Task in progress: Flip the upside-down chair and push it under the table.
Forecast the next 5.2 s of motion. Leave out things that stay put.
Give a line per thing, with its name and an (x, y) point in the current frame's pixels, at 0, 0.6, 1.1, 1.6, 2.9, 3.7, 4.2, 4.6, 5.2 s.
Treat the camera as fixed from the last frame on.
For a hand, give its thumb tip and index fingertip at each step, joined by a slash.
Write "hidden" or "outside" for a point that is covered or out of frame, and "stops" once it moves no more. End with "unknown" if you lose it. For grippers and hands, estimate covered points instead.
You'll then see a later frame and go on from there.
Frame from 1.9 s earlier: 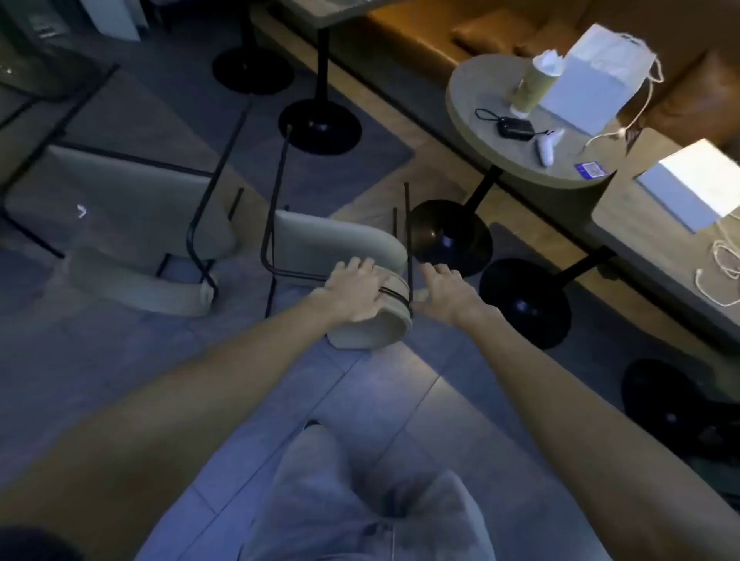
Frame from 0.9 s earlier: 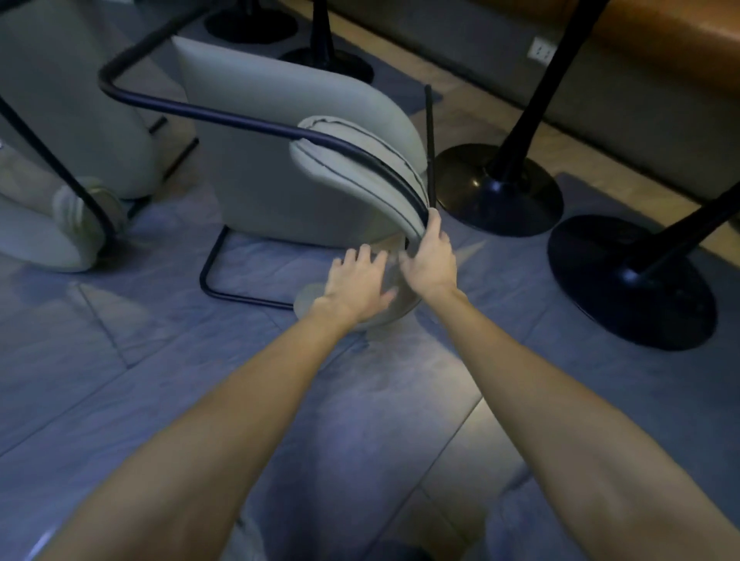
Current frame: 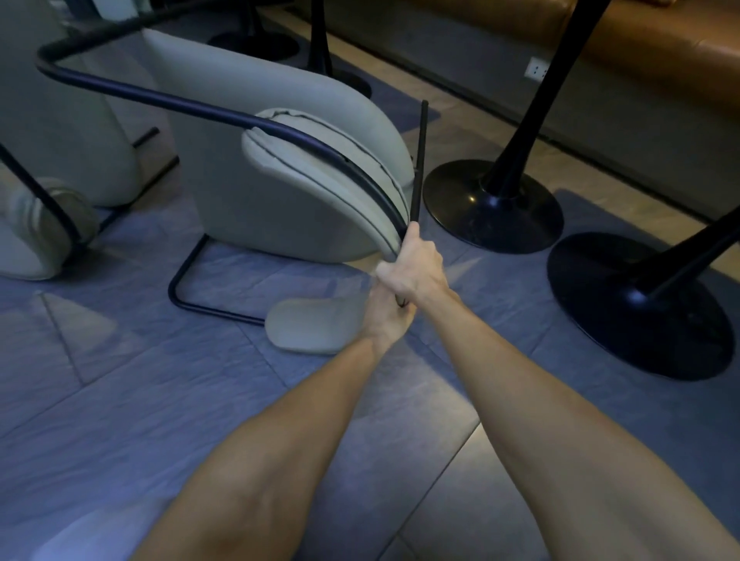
grey padded chair with black metal frame: (287, 183) (286, 162) (253, 136) (226, 117) (316, 145) (320, 157) (311, 130) (304, 108) (315, 87)
left hand: (405, 300)/(407, 284) (382, 291)/(374, 272) (300, 238)/(312, 204) outside/(117, 66) outside outside outside outside outside
right hand: (384, 264)/(401, 246) (360, 232)/(387, 221) (292, 123)/(341, 142) outside outside outside outside outside outside

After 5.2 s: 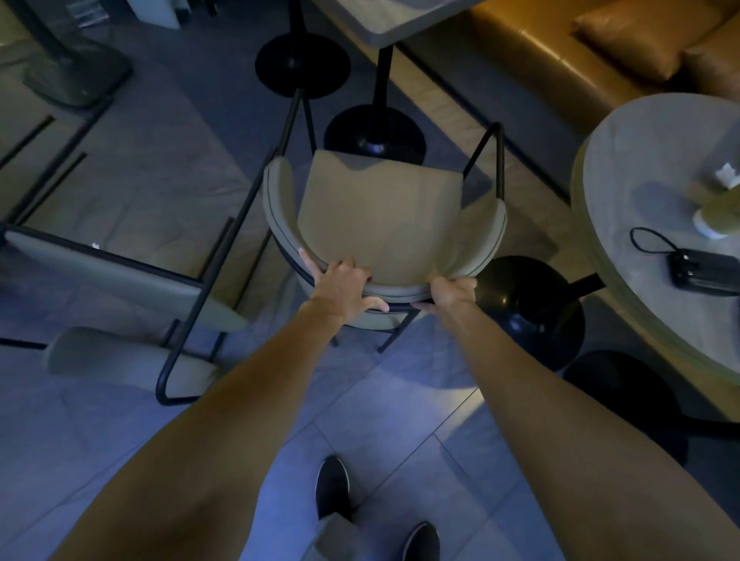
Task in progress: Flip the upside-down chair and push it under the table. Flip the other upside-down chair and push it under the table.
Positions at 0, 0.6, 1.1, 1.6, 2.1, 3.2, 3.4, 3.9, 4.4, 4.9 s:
grey padded chair with black metal frame: (382, 222) (382, 213) (391, 205) (398, 225) stops
grey padded chair with black metal frame: (133, 295) (133, 295) (133, 295) (133, 295) (133, 295) (133, 295) (133, 295) (133, 295) (159, 335) (160, 336)
left hand: (392, 302)/(366, 283) (387, 270)/(361, 253) (331, 285)/(317, 263) (65, 534)/(69, 482) outside (12, 407)/(32, 403) (76, 391)/(86, 400) (129, 383)/(139, 386) (135, 378)/(145, 376) (140, 379)/(150, 379)
right hand: (429, 277)/(451, 279) (426, 248)/(444, 257) (368, 262)/(399, 262) (117, 467)/(178, 395) outside (62, 394)/(63, 396) (113, 385)/(116, 387) (173, 388)/(183, 393) (179, 388)/(189, 386) (182, 390)/(199, 395)

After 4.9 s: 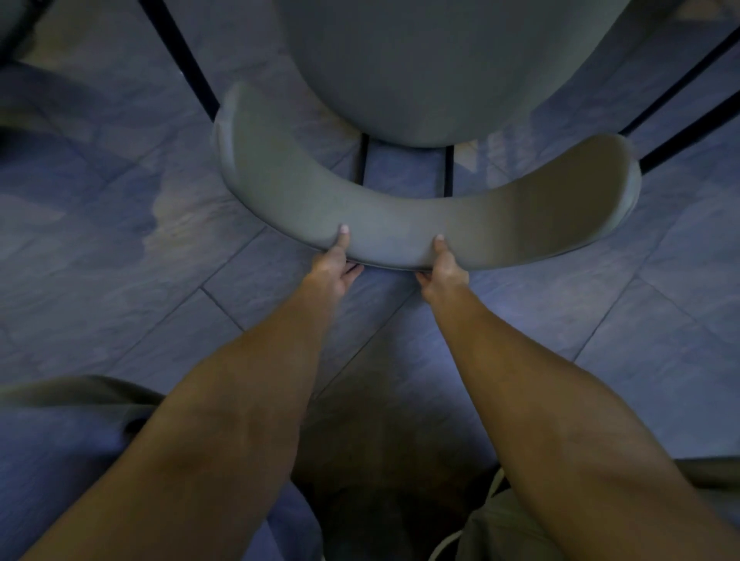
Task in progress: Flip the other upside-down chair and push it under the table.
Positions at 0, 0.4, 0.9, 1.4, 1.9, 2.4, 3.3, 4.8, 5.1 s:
grey padded chair with black metal frame: (428, 87) outside outside outside outside outside outside outside outside
left hand: (350, 225)/(349, 239) (338, 179)/(329, 200) outside unknown
right hand: (433, 235)/(440, 255) (463, 189)/(477, 228) outside unknown

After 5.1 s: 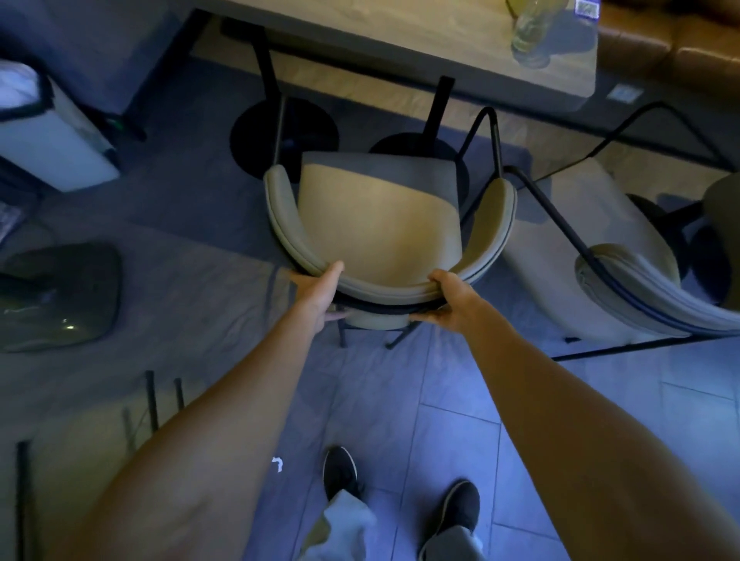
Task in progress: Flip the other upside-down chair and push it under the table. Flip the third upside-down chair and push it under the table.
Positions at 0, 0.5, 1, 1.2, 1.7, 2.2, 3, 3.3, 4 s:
left hand: (345, 259)/(330, 270) (247, 365)/(248, 355) outside outside outside outside outside outside outside
right hand: (422, 277)/(429, 284) (354, 331)/(357, 322) outside outside outside outside outside outside outside

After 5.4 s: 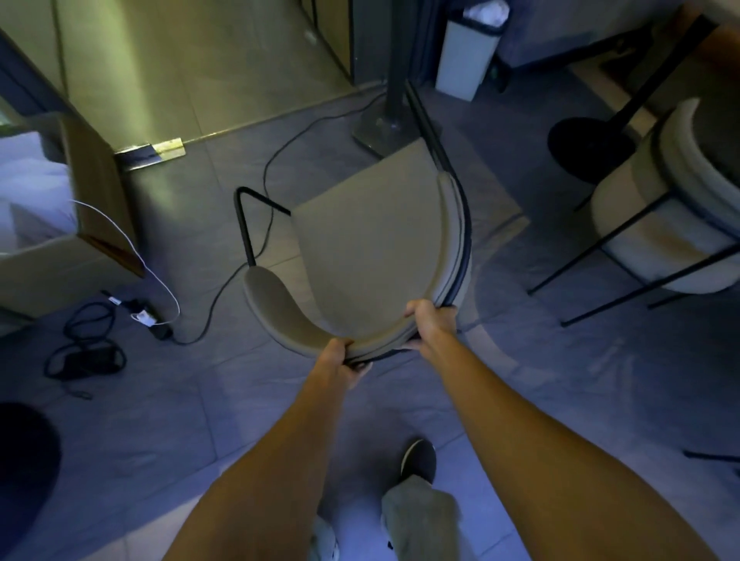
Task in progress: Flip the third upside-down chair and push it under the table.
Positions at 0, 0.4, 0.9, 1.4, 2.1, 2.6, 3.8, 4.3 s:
grey padded chair with black metal frame: (368, 249) (406, 228) (452, 200) (463, 183) (486, 136) (531, 101) (582, 66) (600, 59)
left hand: (360, 341)/(364, 341) (398, 292)/(388, 302) (442, 246)/(424, 255) (448, 210)/(420, 222) (455, 141)/(429, 149) (505, 96)/(479, 105) (548, 51)/(531, 61) (572, 40)/(553, 50)
right hand: (405, 314)/(422, 308) (454, 278)/(461, 277) (502, 241)/(504, 242) (502, 218)/(502, 220) (501, 158)/(502, 163) (545, 113)/(545, 119) (580, 64)/(583, 79) (603, 57)/(607, 70)

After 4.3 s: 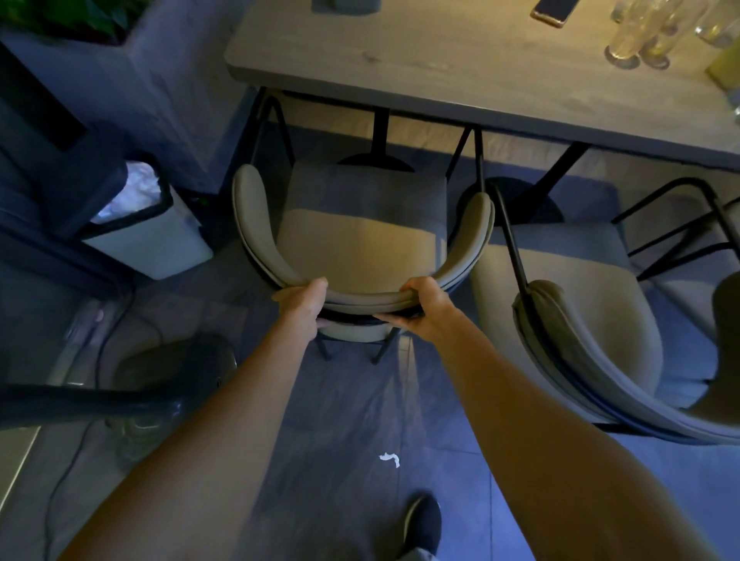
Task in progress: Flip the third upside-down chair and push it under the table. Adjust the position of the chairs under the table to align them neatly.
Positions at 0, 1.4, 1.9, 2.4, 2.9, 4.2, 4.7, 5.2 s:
grey padded chair with black metal frame: (584, 324) (584, 324) (584, 324) (584, 324) (584, 324) (584, 324) (584, 324) (578, 309)
grey padded chair with black metal frame: (362, 237) (367, 229) (365, 229) (366, 230) (360, 240) (347, 271) (341, 279) (341, 279)
left hand: (325, 280)/(306, 287) (322, 261)/(308, 269) (313, 273)/(278, 262) (324, 299)/(335, 273) (308, 308)/(323, 303) (391, 358)/(393, 343) (626, 387)/(627, 353) (663, 422)/(661, 402)
right hand: (398, 295)/(406, 283) (386, 276)/(393, 276) (430, 274)/(450, 276) (392, 311)/(385, 279) (386, 315)/(381, 301) (430, 362)/(421, 340) (664, 413)/(652, 370) outside/(721, 412)

